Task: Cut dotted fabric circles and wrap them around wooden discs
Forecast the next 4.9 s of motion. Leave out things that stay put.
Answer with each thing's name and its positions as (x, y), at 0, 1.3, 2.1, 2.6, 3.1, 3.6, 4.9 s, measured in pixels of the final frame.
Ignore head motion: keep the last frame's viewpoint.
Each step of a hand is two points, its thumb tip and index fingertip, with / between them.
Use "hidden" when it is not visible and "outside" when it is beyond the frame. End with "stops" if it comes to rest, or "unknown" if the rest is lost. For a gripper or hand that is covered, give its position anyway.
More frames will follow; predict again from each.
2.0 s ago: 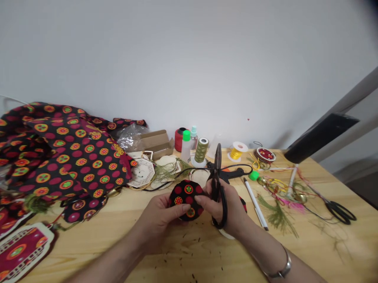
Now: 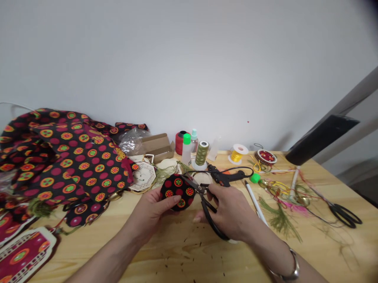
wooden disc with dotted fabric on one side: (178, 192) (176, 192) (173, 186) (174, 187) (175, 188) (175, 188) (186, 203)
large black scissors: (206, 203) (207, 198) (211, 201) (202, 203) (202, 204) (202, 203) (221, 183)
left hand: (183, 196)/(184, 192) (180, 195)/(181, 190) (177, 191)/(177, 185) (176, 191)/(177, 185) (180, 193)/(177, 187) (179, 193)/(177, 187) (191, 207)/(192, 197)
right hand: (194, 211)/(212, 207) (200, 205)/(215, 206) (198, 202)/(213, 206) (191, 205)/(206, 200) (189, 205)/(207, 202) (190, 204)/(207, 204) (197, 198)/(212, 195)

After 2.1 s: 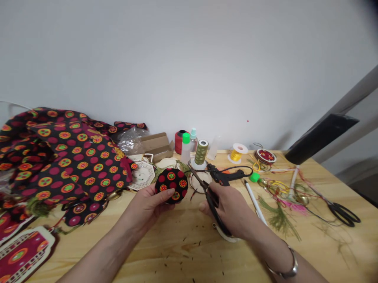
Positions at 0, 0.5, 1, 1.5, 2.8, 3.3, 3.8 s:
wooden disc with dotted fabric on one side: (172, 186) (173, 186) (174, 187) (174, 187) (185, 202) (188, 204) (183, 195)
large black scissors: (210, 200) (201, 202) (202, 203) (201, 202) (220, 182) (218, 184) (219, 186)
left hand: (176, 190)/(176, 185) (175, 191)/(176, 184) (179, 192)/(177, 186) (179, 192)/(176, 186) (190, 206)/(191, 196) (190, 208)/(192, 194) (184, 198)/(185, 192)
right hand: (197, 201)/(212, 205) (190, 204)/(205, 199) (188, 204)/(206, 201) (189, 204)/(206, 203) (196, 197)/(211, 195) (196, 198)/(208, 194) (200, 197)/(211, 193)

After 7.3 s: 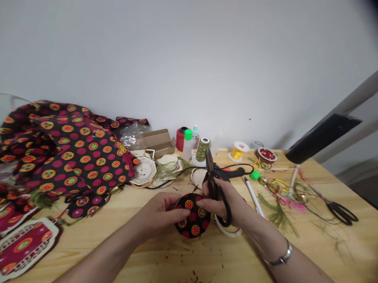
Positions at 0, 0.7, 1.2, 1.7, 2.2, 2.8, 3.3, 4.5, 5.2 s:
wooden disc with dotted fabric on one side: (193, 215) (194, 205) (194, 204) (190, 186) (185, 186) (174, 173) (175, 177) (176, 179) (183, 190)
large black scissors: (215, 187) (219, 181) (220, 180) (237, 165) (224, 175) (173, 237) stops
dotted fabric circle: hidden hidden hidden (232, 204) (232, 204) (232, 204) (233, 203) (232, 187) (186, 191)
left hand: (194, 212)/(197, 211) (188, 195)/(189, 196) (186, 196)/(186, 198) (179, 187)/(180, 184) (178, 183)/(176, 180) (167, 174)/(166, 168) (172, 180)/(172, 165) (174, 182)/(176, 167) (171, 179)/(182, 179)
right hand: (197, 204)/(208, 198) (200, 195)/(210, 191) (200, 190)/(210, 190) (218, 169)/(226, 176) (220, 181)/(227, 182) (183, 244)/(180, 234) (238, 195)/(239, 189) (239, 180)/(241, 185) (191, 187)/(192, 176)

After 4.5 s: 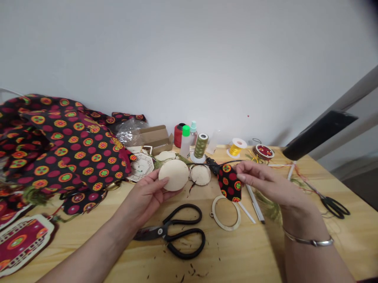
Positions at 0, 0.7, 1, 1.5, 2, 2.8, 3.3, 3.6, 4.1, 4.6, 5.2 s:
wooden disc with dotted fabric on one side: (174, 175) (180, 186) (183, 184) (181, 184) (178, 180) (171, 174) (175, 177) (176, 179) (176, 182) stops
dotted fabric circle: (230, 182) (182, 187) (185, 183) (192, 191) (182, 242) (178, 229) stops
translucent glue bottle: (213, 141) (213, 141) (213, 141) (213, 141) (213, 141) (213, 141) (213, 141) (212, 141) (219, 135) (199, 160) (202, 177)
left hand: (171, 178)/(173, 163) (169, 175)/(180, 175) (178, 183)/(184, 177) (175, 179)/(182, 172) (169, 178)/(175, 171) (164, 177)/(163, 159) (167, 178)/(168, 163) (169, 180)/(170, 168) (169, 184)/(173, 171) (172, 185)/(176, 169) (173, 185)/(177, 170)
right hand: (236, 176)/(238, 180) (189, 183)/(190, 172) (194, 180)/(193, 168) (198, 191)/(196, 190) (185, 226)/(181, 228) (181, 209)/(183, 209) (218, 146)/(220, 143) (212, 139)/(214, 136) (220, 134)/(221, 134) (214, 171)/(213, 143) (204, 206)/(199, 171)

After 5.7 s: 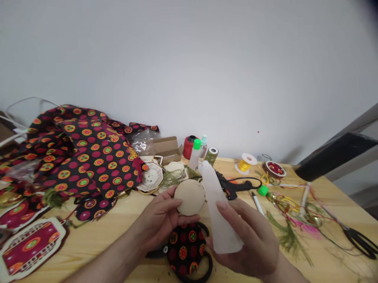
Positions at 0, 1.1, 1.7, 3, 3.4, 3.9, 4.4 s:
wooden disc with dotted fabric on one side: (190, 197) (192, 200) (191, 200) (195, 209) (195, 210) stops
translucent glue bottle: (220, 211) (222, 199) (224, 197) (232, 196) stops
left hand: (186, 200)/(191, 185) (189, 203)/(194, 185) (187, 202)/(192, 186) (193, 210)/(200, 194) (193, 211)/(200, 195) (192, 210)/(199, 195) (195, 213)/(203, 196)
right hand: (212, 241)/(221, 203) (227, 210)/(224, 191) (229, 202)/(226, 190) (236, 197)/(232, 187) (224, 198)/(228, 185) (218, 197)/(222, 194) (220, 193)/(224, 198)

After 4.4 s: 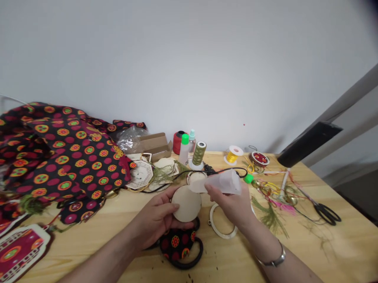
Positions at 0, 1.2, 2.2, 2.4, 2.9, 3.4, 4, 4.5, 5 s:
wooden disc with dotted fabric on one side: (186, 204) (185, 202) (183, 197) (181, 195) (177, 188) (176, 188) (185, 198) stops
translucent glue bottle: (217, 183) (219, 186) (221, 185) (220, 185) (217, 190) (218, 189) (209, 193) (209, 194) (212, 191)
left hand: (185, 205)/(192, 189) (183, 203)/(190, 188) (180, 199)/(184, 184) (179, 198)/(183, 182) (175, 192)/(178, 178) (176, 192)/(178, 177) (181, 209)/(188, 185) (184, 213)/(192, 188) (179, 216)/(191, 188)
right hand: (207, 184)/(211, 188) (207, 186)/(212, 191) (209, 184)/(217, 192) (209, 185)/(218, 194) (204, 192)/(212, 200) (205, 189)/(213, 198) (199, 199)/(202, 187) (197, 200)/(201, 188) (200, 195)/(204, 187)

